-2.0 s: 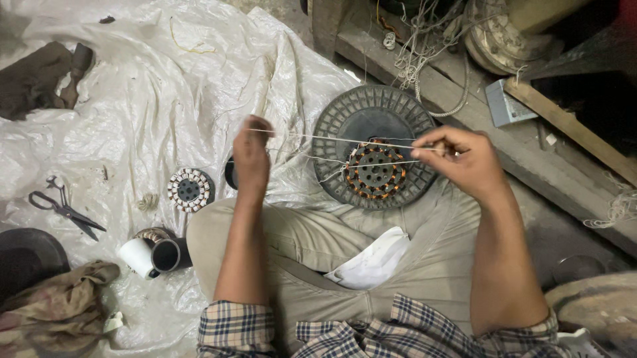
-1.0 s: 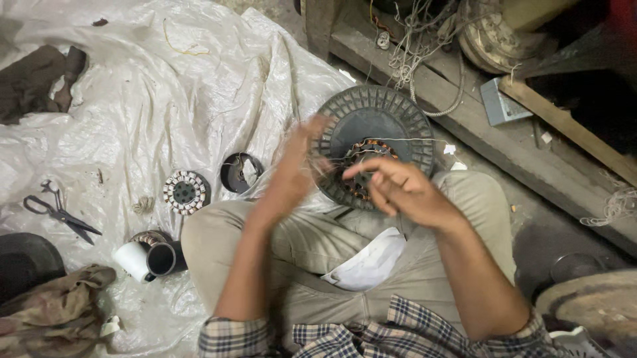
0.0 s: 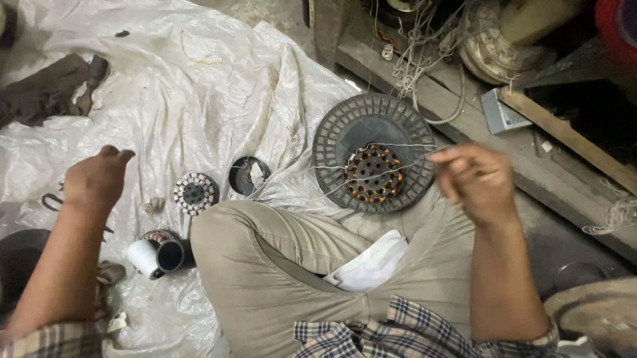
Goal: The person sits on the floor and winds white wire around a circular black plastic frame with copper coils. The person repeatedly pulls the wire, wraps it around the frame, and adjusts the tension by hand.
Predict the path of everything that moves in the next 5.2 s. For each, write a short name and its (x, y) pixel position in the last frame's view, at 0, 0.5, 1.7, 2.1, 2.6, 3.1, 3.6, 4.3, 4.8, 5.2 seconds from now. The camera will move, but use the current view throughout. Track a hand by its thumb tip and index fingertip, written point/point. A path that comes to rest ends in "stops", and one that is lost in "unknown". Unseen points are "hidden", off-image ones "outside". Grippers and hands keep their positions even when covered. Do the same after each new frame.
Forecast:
white string: (333, 167) (365, 176) (350, 157) (352, 154) (342, 162) (318, 149) (339, 149) (373, 123) (363, 157) (322, 156)
left hand: (113, 166)/(130, 155) (333, 186)/(345, 187) (346, 168)/(338, 162) (348, 167)/(340, 151) (339, 148)/(334, 161) (235, 115)/(255, 150) (254, 117)/(227, 100) (178, 116)/(174, 116) (331, 156)/(340, 154) (186, 114)/(206, 126)
right hand: (463, 160)/(438, 160) (404, 178)/(394, 191) (361, 145)/(361, 144) (363, 144)/(362, 141) (356, 149)/(356, 146) (436, 145)/(393, 183) (420, 141)/(403, 146) (492, 123)/(471, 135) (395, 171)/(384, 179) (411, 185)/(402, 195)

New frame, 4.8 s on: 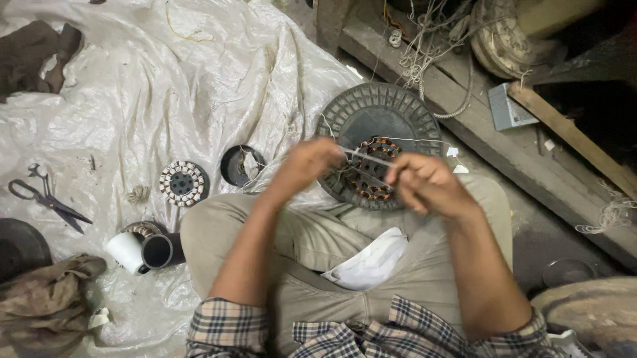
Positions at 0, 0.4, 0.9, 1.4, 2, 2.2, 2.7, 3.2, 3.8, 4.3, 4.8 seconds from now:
white string: (366, 157) (327, 156) (354, 148) (355, 164) (337, 138) (343, 151) (358, 153) (361, 151) (350, 165) (345, 155) (345, 145)
left hand: (332, 153)/(342, 152) (178, 104)/(199, 118) (103, 135)/(129, 138) (364, 190)/(366, 175) (274, 116)/(224, 88) (336, 158)/(338, 124) (353, 164)/(350, 157) (359, 162)/(349, 154) (344, 186)/(352, 160) (340, 150)/(336, 144) (336, 138)/(336, 133)
right hand: (401, 174)/(388, 181) (418, 190)/(408, 199) (633, 181)/(623, 171) (378, 170)/(368, 172) (356, 163)/(359, 158) (355, 163)/(359, 159) (371, 146)/(373, 145) (372, 141)/(371, 140) (365, 146)/(367, 145) (348, 168)/(353, 156) (357, 154)/(361, 151)

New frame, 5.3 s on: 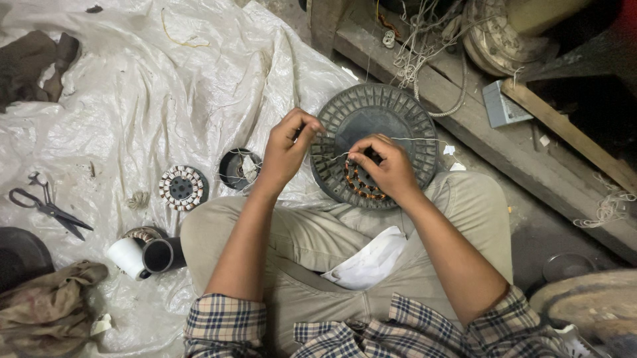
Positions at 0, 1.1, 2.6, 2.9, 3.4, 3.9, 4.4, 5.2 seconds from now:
white string: (333, 157) (327, 165) (336, 172) (362, 153) (330, 160) (356, 155) (331, 159) (343, 131)
left hand: (319, 124)/(321, 128) (295, 133)/(288, 125) (315, 130)/(321, 164) (308, 120)/(310, 167) (261, 109)/(227, 106) (352, 159)/(342, 153) (277, 109)/(249, 87) (349, 168)/(347, 150)
right hand: (351, 157)/(354, 153) (350, 164)/(347, 156) (347, 180)/(357, 177) (448, 134)/(423, 165) (403, 137)/(388, 142) (364, 152)/(360, 166) (381, 148)/(374, 161) (369, 151)/(357, 167)

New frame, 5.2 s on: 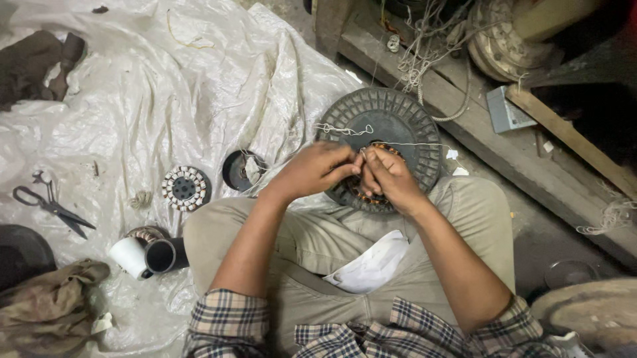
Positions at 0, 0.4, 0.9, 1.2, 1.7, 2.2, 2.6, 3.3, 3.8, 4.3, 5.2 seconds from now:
white string: (346, 132) (333, 150) (340, 149) (343, 152) (354, 160) (318, 150) (321, 146) (354, 158) (349, 164) (336, 162) (335, 150)
left hand: (352, 169)/(351, 152) (193, 104)/(208, 103) (328, 141)/(298, 99) (314, 145)/(319, 143) (351, 173)/(348, 165) (131, 136)/(145, 130) (227, 137)/(208, 136) (349, 172)/(349, 162) (350, 171)/(346, 157) (328, 141)/(330, 158) (252, 103)/(206, 97)
right hand: (372, 152)/(360, 169) (393, 157)/(382, 173) (360, 164)/(350, 174) (387, 150)/(383, 164) (380, 155)/(372, 172) (458, 115)/(471, 91) (357, 166)/(360, 163) (362, 150)/(365, 149) (361, 150)/(362, 148) (352, 158)/(356, 157) (396, 143)/(386, 153)

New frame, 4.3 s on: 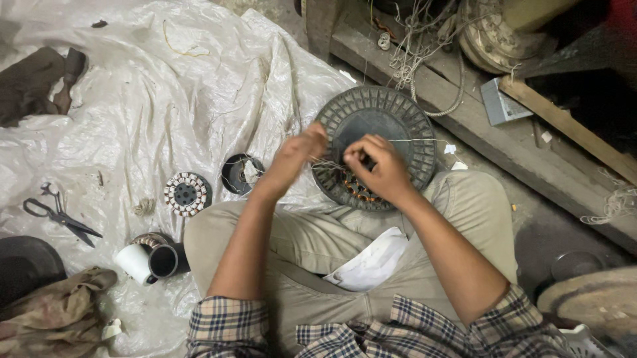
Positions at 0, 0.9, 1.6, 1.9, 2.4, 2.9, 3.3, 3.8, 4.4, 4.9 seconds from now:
white string: (328, 162) (329, 150) (335, 131) (358, 148) (331, 159) (328, 165) (323, 167) (347, 160) stops
left hand: (318, 141)/(322, 158) (244, 107)/(198, 103) (193, 110)/(181, 109) (343, 163)/(345, 140) (346, 169)/(342, 128) (242, 112)/(255, 115) (201, 107)/(174, 100) (341, 170)/(341, 165) (339, 169)/(336, 158) (346, 167)/(336, 168)
right hand: (345, 157)/(349, 155) (389, 140)/(379, 150) (456, 144)/(451, 164) (370, 157)/(365, 170) (367, 160)/(362, 174) (422, 126)/(417, 142) (379, 137)/(388, 106) (360, 148)/(361, 143) stops

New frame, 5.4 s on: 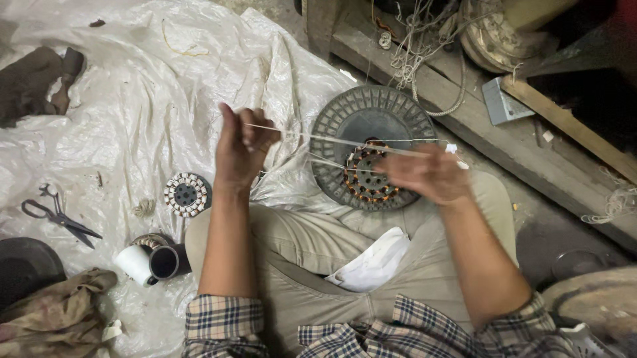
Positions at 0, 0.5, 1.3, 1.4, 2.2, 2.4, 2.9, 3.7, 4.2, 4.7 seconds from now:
white string: (333, 140) (336, 152) (343, 152) (333, 156) (333, 155) (365, 152) (335, 120) (330, 173) (332, 174) (339, 172)
left hand: (219, 107)/(247, 143) (241, 116)/(218, 103) (171, 115)/(152, 111) (232, 117)/(216, 96) (368, 187)/(368, 130) (339, 156)/(344, 148) (137, 123)/(151, 122) (254, 141)/(223, 126) (322, 151)/(318, 135) (337, 168)/(336, 158)
right hand: (454, 157)/(418, 172) (383, 150)/(372, 158) (439, 123)/(427, 132) (411, 137)/(400, 145) (365, 163)/(364, 187) (398, 145)/(395, 166) (476, 113)/(460, 123) (354, 171)/(352, 164) (353, 169)/(353, 163) (359, 171)/(355, 161)

